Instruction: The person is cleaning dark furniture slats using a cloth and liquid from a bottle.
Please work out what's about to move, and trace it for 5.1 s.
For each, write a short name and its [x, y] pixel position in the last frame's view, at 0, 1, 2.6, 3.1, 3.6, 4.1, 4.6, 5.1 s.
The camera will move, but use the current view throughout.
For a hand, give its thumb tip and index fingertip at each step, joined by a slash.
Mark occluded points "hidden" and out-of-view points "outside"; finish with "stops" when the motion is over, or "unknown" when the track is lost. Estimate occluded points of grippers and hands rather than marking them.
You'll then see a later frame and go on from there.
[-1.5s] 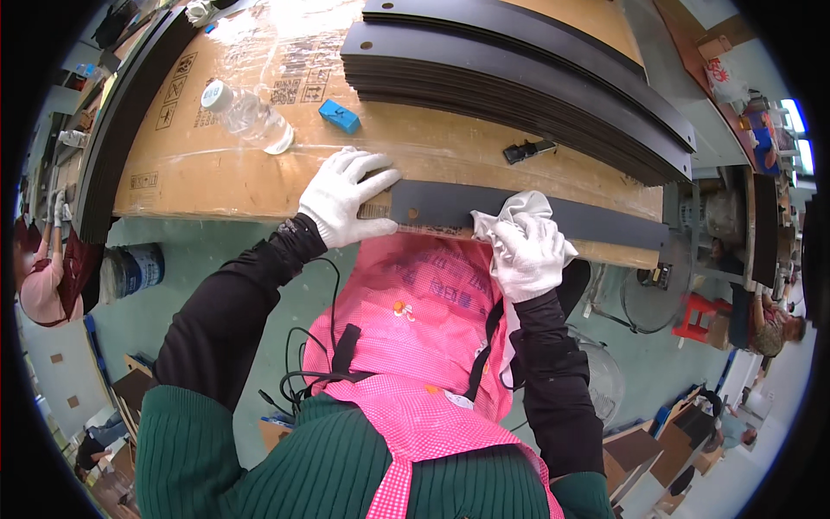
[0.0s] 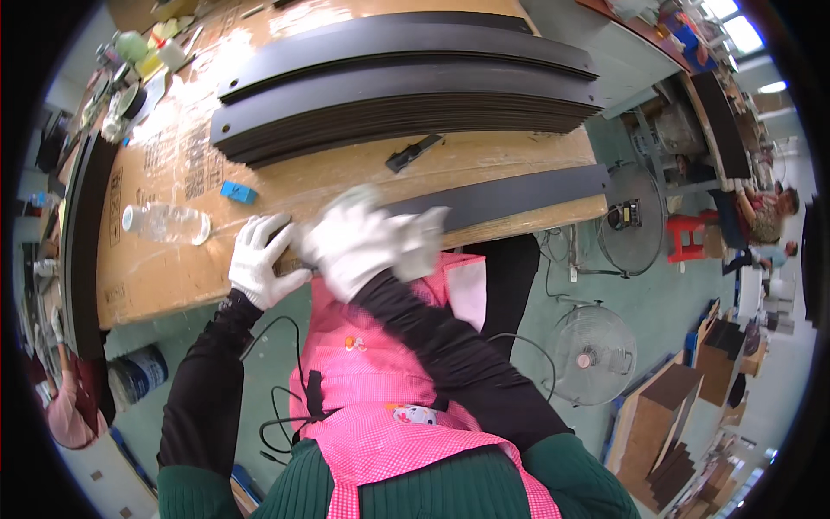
dark furniture slat: [473, 204] [479, 206] [445, 216] [438, 213] [417, 217] [452, 206] hidden hidden
white cleaning cloth: [409, 237] [560, 288] [572, 173] [536, 195] [493, 197] [385, 265] [324, 288] [294, 248]
left hand: [303, 271]/[295, 224] [364, 277]/[362, 210] [348, 268]/[335, 223] [379, 252]/[361, 210] [283, 286]/[260, 231] [287, 283]/[268, 229] [316, 265]/[293, 224] [319, 261]/[293, 223]
right hand: [342, 239]/[348, 227] [584, 277]/[587, 281] [576, 170]/[578, 161] [519, 183]/[531, 172] [468, 195]/[480, 180] [383, 242]/[384, 223] [299, 260]/[284, 246] [298, 258]/[304, 241]

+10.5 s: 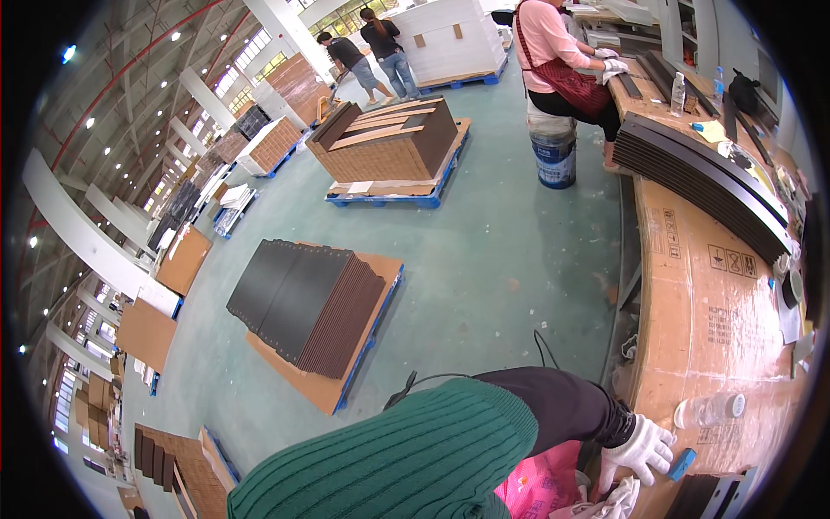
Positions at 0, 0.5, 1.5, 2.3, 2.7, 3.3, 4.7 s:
white cleaning cloth: [620, 497] [622, 501] [621, 500] [624, 500] [625, 501] [595, 517] outside
left hand: [597, 497]/[644, 486] [597, 498]/[642, 489] [595, 496]/[646, 489] [594, 496]/[646, 489] [595, 498]/[647, 491] [596, 501]/[644, 500] outside
right hand: [614, 505]/[615, 509] [614, 505]/[616, 508] [611, 505]/[620, 507] [621, 498]/[634, 488] [617, 501]/[632, 491] [602, 504]/[628, 493] unknown

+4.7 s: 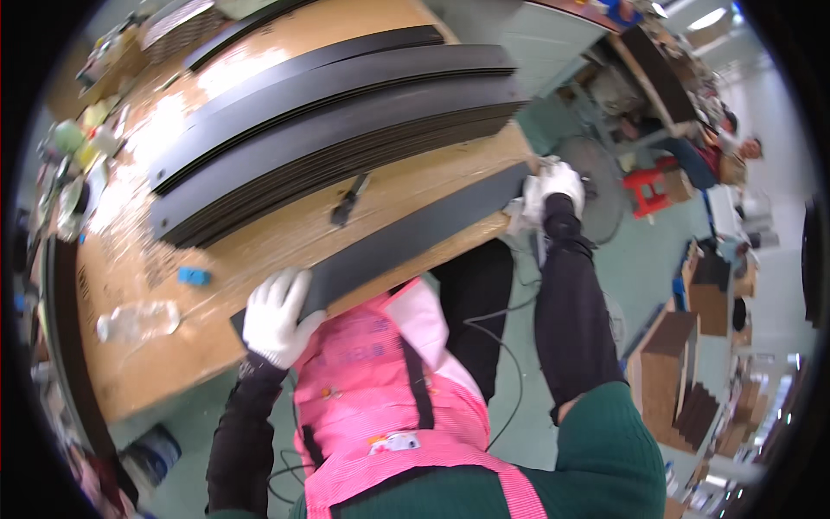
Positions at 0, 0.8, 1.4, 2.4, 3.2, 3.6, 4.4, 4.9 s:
dark furniture slat: [396, 243] [300, 269] stops
white cleaning cloth: [533, 192] [486, 223] [493, 209] [492, 204] [494, 205] [500, 204] stops
clear plastic bottle: hidden [140, 293] [335, 264] [327, 272] [265, 314] [245, 339] [203, 352] [208, 345]
left hand: [327, 312]/[317, 266] [165, 278]/[145, 270] [322, 277]/[326, 211] [307, 293]/[315, 233] [271, 330]/[253, 270] [248, 356]/[230, 304] [222, 372]/[189, 320] [219, 368]/[194, 319]
right hand: [562, 173]/[570, 176] [495, 190]/[509, 193] [505, 177]/[518, 178] [502, 174]/[516, 175] [507, 171]/[524, 174] stops

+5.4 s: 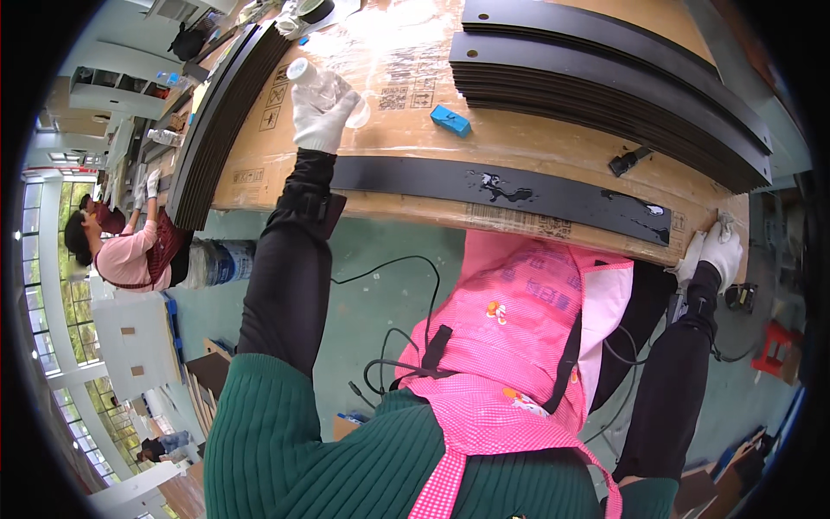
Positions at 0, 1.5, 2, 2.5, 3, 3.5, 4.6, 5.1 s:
dark furniture slat: [508, 188] [516, 222] stops
white cleaning cloth: [698, 247] [603, 242] [643, 249] [597, 237] [609, 249] [650, 255] [636, 259] [635, 258]
left hand: [351, 95]/[321, 77] [367, 228]/[389, 178] stops
right hand: [717, 220]/[726, 231] [626, 211]/[634, 221] [651, 216]/[658, 225] [611, 218]/[621, 227] [630, 223]/[640, 230] [651, 238]/[661, 249] [651, 246]/[661, 247] [654, 250]/[661, 247]

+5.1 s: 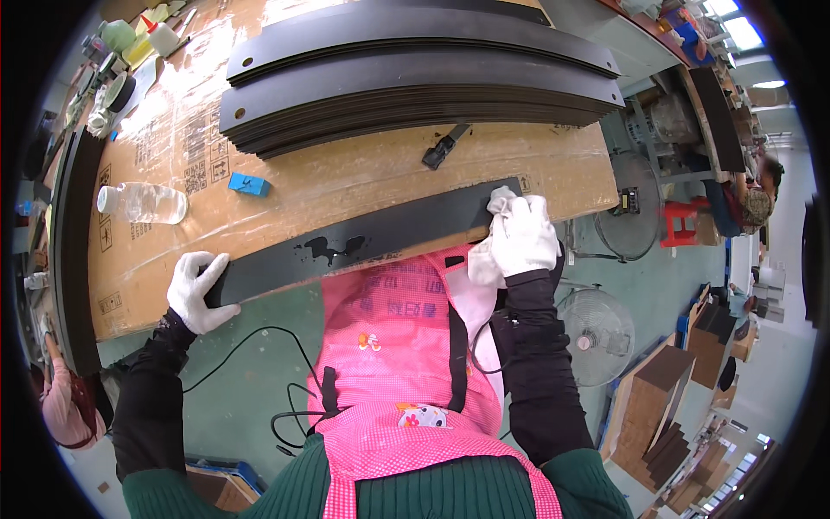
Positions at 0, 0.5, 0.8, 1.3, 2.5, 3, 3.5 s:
dark furniture slat: [361, 239] [366, 238] [363, 241] [367, 237] [431, 216] stops
white cleaning cloth: [494, 231] [412, 245] [481, 221] [473, 220] [471, 198] [521, 187] [509, 187]
left hand: [227, 306]/[225, 251] [229, 306]/[227, 254] [229, 306]/[227, 253] [227, 306]/[224, 253] [271, 302]/[270, 242] [275, 300]/[272, 244] [279, 297]/[275, 241]
right hand: [512, 217]/[519, 210] [429, 218]/[437, 205] [489, 192]/[502, 187] [474, 201]/[487, 195] [457, 188]/[473, 186] [483, 188]/[495, 191] [487, 184]/[495, 191]

